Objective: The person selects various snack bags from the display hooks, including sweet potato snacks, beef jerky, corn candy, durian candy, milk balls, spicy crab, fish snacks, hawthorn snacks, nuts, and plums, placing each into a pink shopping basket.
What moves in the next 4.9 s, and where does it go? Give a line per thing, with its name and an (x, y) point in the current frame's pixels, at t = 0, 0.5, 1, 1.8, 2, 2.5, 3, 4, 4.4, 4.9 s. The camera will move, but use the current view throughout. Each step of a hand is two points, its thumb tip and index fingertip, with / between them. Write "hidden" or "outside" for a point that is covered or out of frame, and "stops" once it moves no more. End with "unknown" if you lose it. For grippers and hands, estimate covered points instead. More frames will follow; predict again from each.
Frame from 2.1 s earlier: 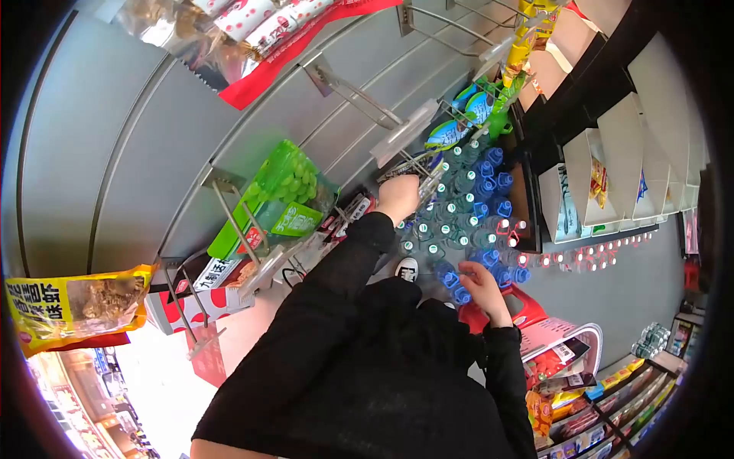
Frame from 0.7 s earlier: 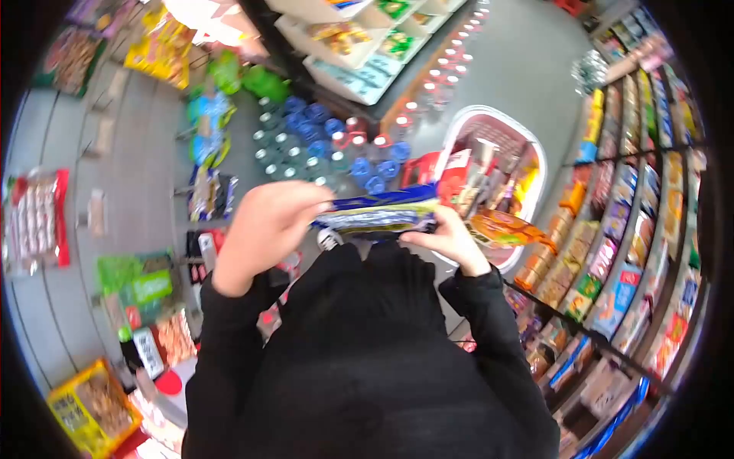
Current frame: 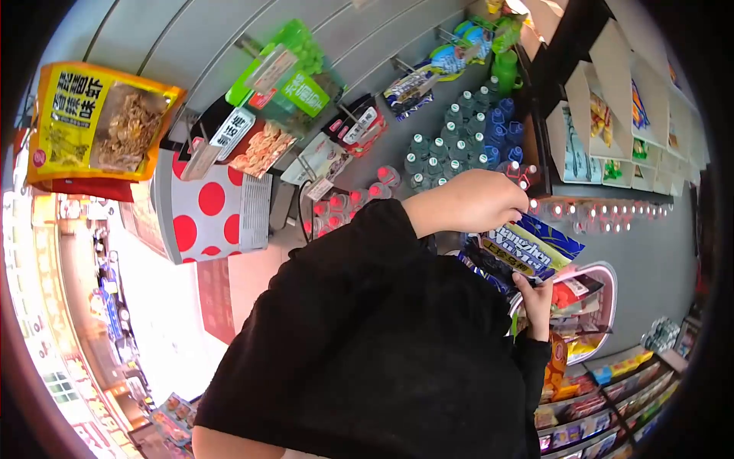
dark blue and yellow plum bag: (518, 252) (496, 215) (484, 205) (627, 322) (628, 331) (608, 308) (605, 307) hidden hidden hidden
blue and green snack pouch: (450, 60) (450, 60) (450, 60) (450, 60) (450, 60) (450, 60) (450, 60) (450, 60) (453, 57) (467, 68)
left hand: (515, 218)/(515, 214) (467, 171)/(469, 168) (441, 169)/(451, 136) (616, 313)/(623, 301) (632, 316)/(641, 310) (620, 293)/(625, 292) (611, 294)/(621, 293) (444, 42)/(443, 39) (445, 48)/(443, 47) (460, 55)/(458, 56)
right hand: (516, 276)/(522, 262) (493, 238)/(496, 223) (491, 225)/(494, 209) (629, 366)/(640, 357) (635, 374)/(637, 369) (622, 342)/(625, 334) (615, 347)/(621, 338) (518, 93)/(515, 85) (487, 123)/(484, 116) (498, 134)/(494, 130)

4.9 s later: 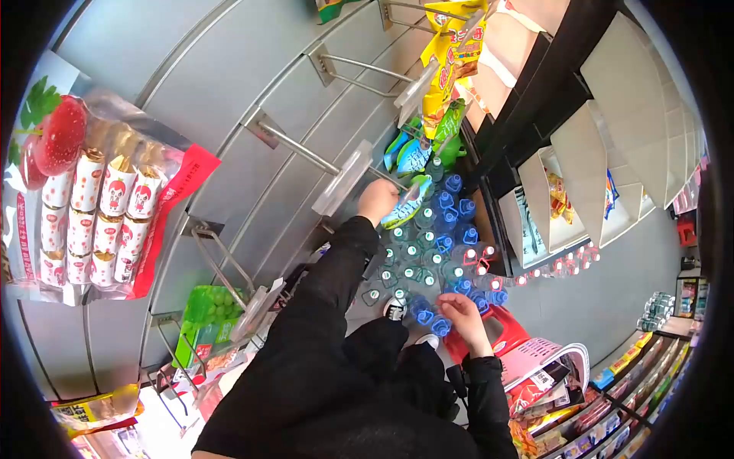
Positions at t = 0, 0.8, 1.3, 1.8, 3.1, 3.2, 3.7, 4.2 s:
blue and green snack pouch: (406, 204) (439, 283) (522, 435) (590, 427) (573, 403) hidden hidden hidden
left hand: (396, 198)/(393, 198) (435, 282)/(431, 279) (527, 437)/(530, 433) (590, 421)/(596, 414) (546, 350)/(551, 341) (506, 305)/(510, 294) (414, 205)/(396, 193) (415, 173)/(405, 168)
right hand: (445, 306)/(441, 298) (466, 340)/(470, 326) (523, 445)/(531, 434) (594, 429)/(598, 425) (572, 408)/(582, 393) (558, 401)/(568, 385) (484, 350)/(487, 334) (460, 350)/(459, 340)

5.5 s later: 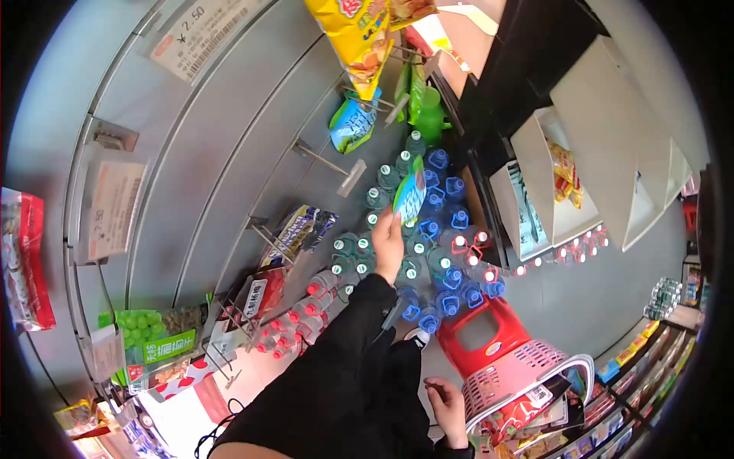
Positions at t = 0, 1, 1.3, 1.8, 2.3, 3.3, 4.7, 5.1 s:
blue and green snack pouch: (409, 193) (579, 450) (591, 407) (580, 397) stops
left hand: (398, 215)/(399, 207) (577, 455)/(584, 448) (593, 407)/(591, 398) (571, 400)/(589, 383) (458, 455)/(469, 447) outside/(302, 455) outside outside
right hand: (431, 391)/(432, 381) outside (596, 429)/(601, 424) (587, 426)/(596, 416) outside outside outside unknown

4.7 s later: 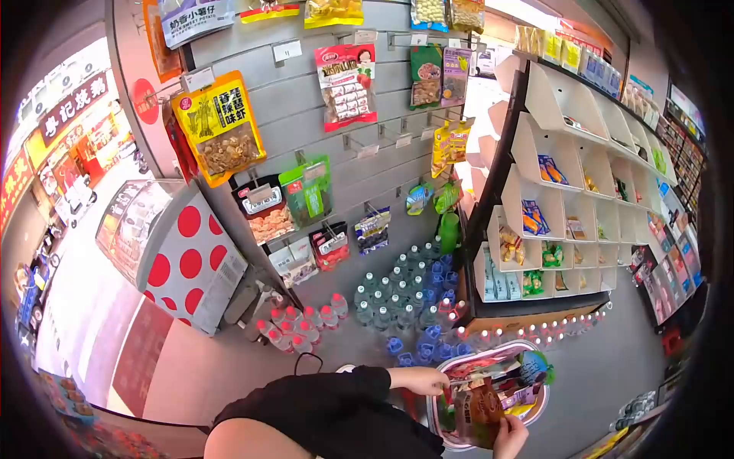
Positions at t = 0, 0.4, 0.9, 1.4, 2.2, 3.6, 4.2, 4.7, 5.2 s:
orange plum snack bag: (486, 411) (476, 396) (395, 340) (333, 274) (343, 247) (367, 193) (367, 191) (370, 193) (361, 188)
left hand: (440, 394)/(448, 386) (457, 386)/(480, 359) (373, 330)/(383, 326) (302, 257)/(310, 258) (319, 231)/(326, 232) (345, 182)/(349, 184) (344, 181)/(349, 183) (346, 183)/(350, 186) (341, 175)/(345, 178)
right hand: (508, 418)/(511, 416) (510, 415)/(514, 409) (420, 342)/(423, 340) (349, 293)/(365, 277) (374, 256)/(375, 256) (394, 190)/(392, 190) (391, 185)/(390, 185) (396, 188)/(395, 188) (385, 178)/(383, 180)

